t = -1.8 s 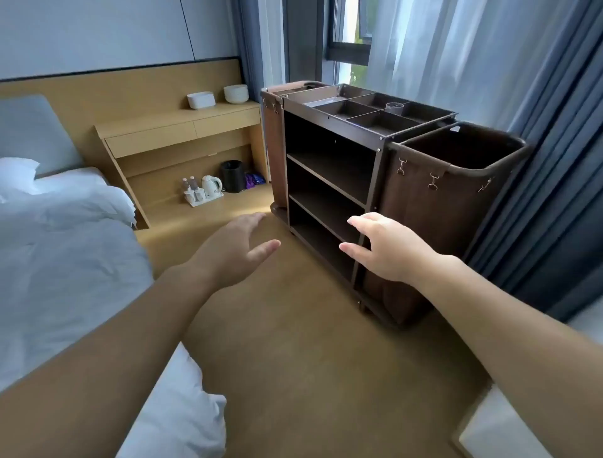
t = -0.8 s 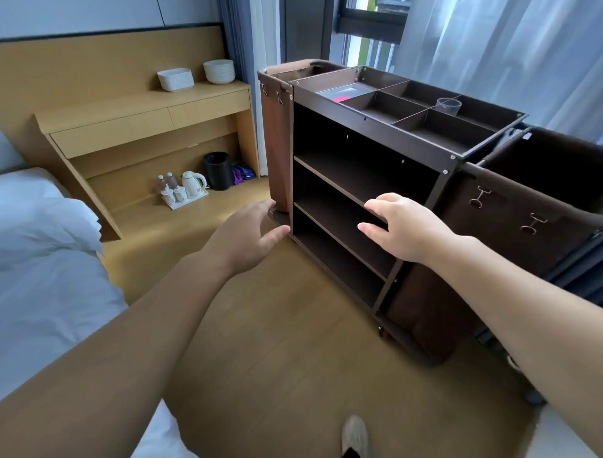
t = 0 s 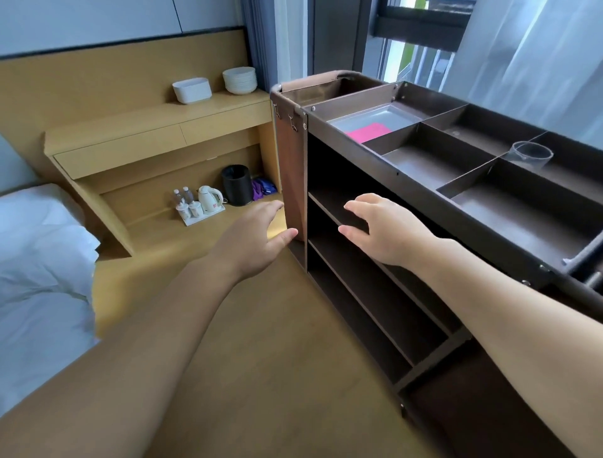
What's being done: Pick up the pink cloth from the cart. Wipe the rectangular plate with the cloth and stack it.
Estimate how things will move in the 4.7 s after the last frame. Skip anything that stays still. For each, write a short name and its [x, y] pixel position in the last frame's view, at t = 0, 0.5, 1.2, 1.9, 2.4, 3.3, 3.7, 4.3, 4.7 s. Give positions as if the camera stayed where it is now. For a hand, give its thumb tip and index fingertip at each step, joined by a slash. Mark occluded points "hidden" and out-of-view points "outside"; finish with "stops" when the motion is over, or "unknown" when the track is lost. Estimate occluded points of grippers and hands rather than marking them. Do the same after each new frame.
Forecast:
pink cloth: [369, 132] [369, 132] [369, 132] [369, 132] [364, 138] [309, 51] [232, 49] [177, 71] [204, 82]
left hand: [293, 226]/[282, 196] [279, 163]/[275, 143] [290, 118]/[295, 103] [353, 109]/[364, 105] [356, 113]/[369, 113] [305, 45]/[308, 43] [228, 44]/[228, 41] [164, 68]/[162, 65] [163, 73]/[163, 71]
right hand: [343, 228]/[354, 216] [314, 162]/[321, 150] [326, 119]/[336, 113] [363, 130]/[373, 131] [376, 139]/[373, 138] [317, 40]/[312, 33] [233, 49]/[237, 43] [180, 66]/[176, 64] [201, 73]/[198, 72]

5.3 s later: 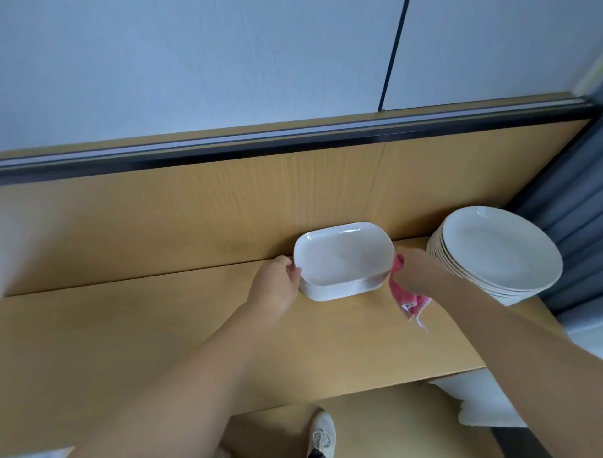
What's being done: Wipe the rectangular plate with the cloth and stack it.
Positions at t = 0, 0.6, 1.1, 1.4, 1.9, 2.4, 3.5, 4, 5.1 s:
pink cloth: [407, 293] [402, 283] [398, 280] [363, 272] [260, 277] [249, 292] [216, 310] [190, 321] [258, 323]
white rectangular plate: [344, 254] [342, 253] [330, 249] [268, 261] [212, 313] [213, 329] stops
left hand: [297, 266]/[293, 270] [296, 266]/[298, 260] [278, 256]/[281, 247] [210, 270]/[215, 258] [158, 319]/[165, 308] [163, 337]/[171, 330] [184, 362]/[174, 307] [185, 367]/[180, 315] [185, 364]/[182, 323]
right hand: [405, 265]/[402, 272] [400, 260]/[397, 264] [397, 262]/[398, 263] [374, 267]/[369, 273] [283, 282]/[263, 294] [267, 290]/[254, 299] [194, 336]/[208, 305] [171, 348]/[175, 318] [259, 349]/[255, 342]

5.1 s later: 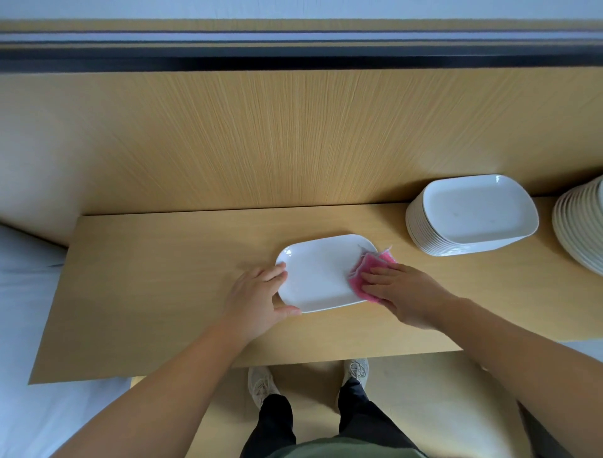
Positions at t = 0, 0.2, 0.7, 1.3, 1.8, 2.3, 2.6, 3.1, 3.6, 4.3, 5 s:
pink cloth: [370, 272] [356, 255] [365, 270] [396, 238] [380, 231] [322, 233] [310, 243] [345, 239] [367, 260] [366, 279] [352, 289]
white rectangular plate: [329, 273] [329, 273] [328, 273] [335, 252] [335, 270] [320, 276] [324, 272] [324, 276] [324, 280] [335, 283] [339, 285]
left hand: [302, 306]/[289, 264] [301, 313]/[285, 277] [294, 321]/[289, 298] [314, 276]/[310, 272] [300, 251]/[307, 258] [287, 272]/[288, 270] [287, 272]/[292, 267] [287, 273]/[290, 266] [293, 283]/[295, 250] [311, 319]/[305, 278] [311, 320]/[307, 283]
right hand: [376, 299]/[365, 290] [376, 266]/[356, 257] [361, 288]/[357, 276] [401, 244]/[387, 232] [382, 244]/[368, 222] [325, 244]/[312, 226] [303, 266]/[298, 240] [338, 252]/[336, 225] [353, 275]/[363, 244] [351, 292]/[360, 260] [345, 314]/[337, 274]

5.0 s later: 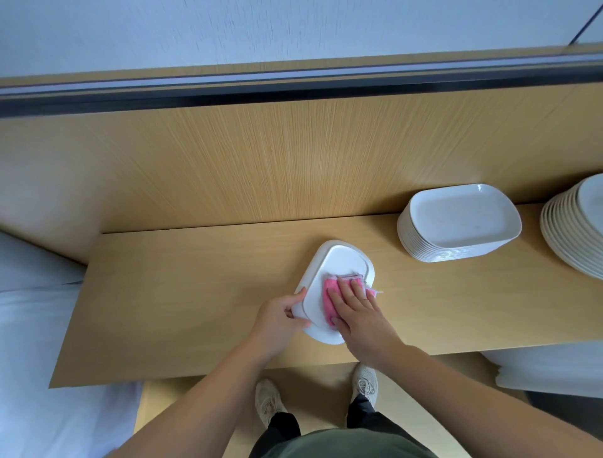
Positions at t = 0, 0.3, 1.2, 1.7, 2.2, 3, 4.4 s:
pink cloth: [345, 294] [350, 265] [328, 286] [314, 242] [191, 265] [211, 257] [535, 214]
white rectangular plate: [334, 291] [330, 291] [331, 274] [271, 254] [102, 284] [101, 281] hidden
white rectangular plate: [465, 216] [465, 216] [465, 216] [465, 216] [465, 216] [465, 216] [450, 218]
left hand: [308, 324]/[304, 289] [307, 324]/[304, 290] [302, 303]/[296, 268] [249, 277]/[257, 269] [98, 310]/[106, 288] [115, 324]/[129, 301] [412, 211]/[407, 213]
right hand: [338, 316]/[332, 280] [339, 278]/[341, 250] [342, 299]/[324, 280] [325, 250]/[304, 231] [204, 273]/[186, 258] [221, 265]/[213, 256] [543, 222]/[527, 209]

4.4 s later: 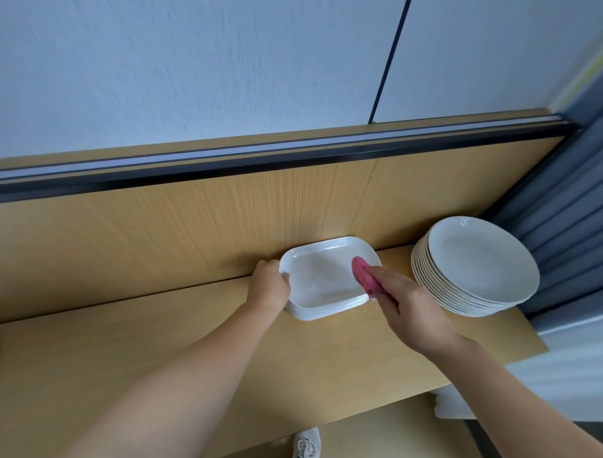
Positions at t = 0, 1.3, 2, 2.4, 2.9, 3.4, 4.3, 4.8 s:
pink cloth: [365, 276] [205, 294] [207, 319] [226, 329] [191, 337] [163, 359] [207, 374] [237, 344]
white rectangular plate: [329, 271] [209, 335] [210, 356] [207, 357] [212, 355] stops
left hand: [284, 271]/[282, 272] [136, 340]/[152, 335] [146, 366]/[140, 337] [158, 398]/[148, 339] [156, 398]/[148, 338] [158, 398]/[148, 341] [155, 395]/[157, 348] [154, 407]/[153, 362]
right hand: [371, 283]/[358, 271] [213, 303]/[200, 284] [209, 326]/[211, 319] [218, 359]/[224, 338] [179, 370]/[186, 328] [157, 395]/[151, 358] [204, 398]/[199, 377] [244, 355]/[230, 352]

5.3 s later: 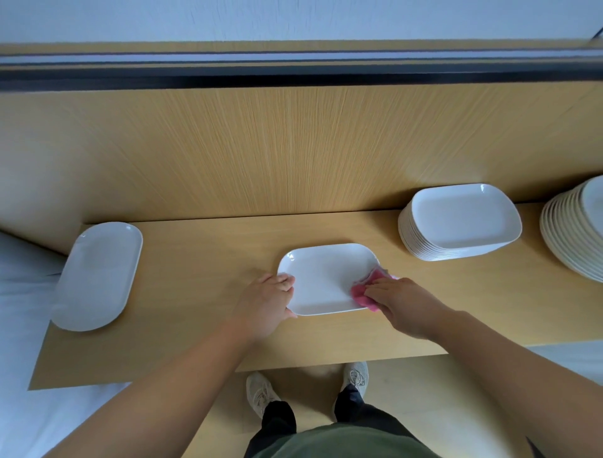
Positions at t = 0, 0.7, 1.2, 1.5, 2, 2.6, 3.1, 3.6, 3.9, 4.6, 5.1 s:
pink cloth: [370, 288] [399, 213] [371, 218] [348, 227] [309, 239] [348, 245] [349, 252] [355, 265] [337, 290] [338, 253] [319, 266]
white rectangular plate: [330, 279] [343, 243] [332, 267] [321, 267] [319, 269] [315, 274] [313, 279] [316, 283] [319, 275] stops
left hand: [286, 343]/[281, 314] [312, 243]/[309, 242] [295, 244]/[300, 253] [290, 246]/[287, 230] [286, 261]/[285, 247] [283, 265]/[278, 256] [290, 300]/[285, 258] [293, 316]/[285, 273] [304, 310]/[287, 271] stops
right hand: [372, 303]/[370, 308] [411, 222]/[394, 216] [380, 228]/[363, 225] [358, 239]/[345, 235] [307, 259]/[300, 236] [344, 257]/[342, 233] [348, 262]/[343, 241] [342, 279]/[343, 252] [325, 308]/[322, 284] [334, 265]/[328, 238] [317, 288]/[302, 261]

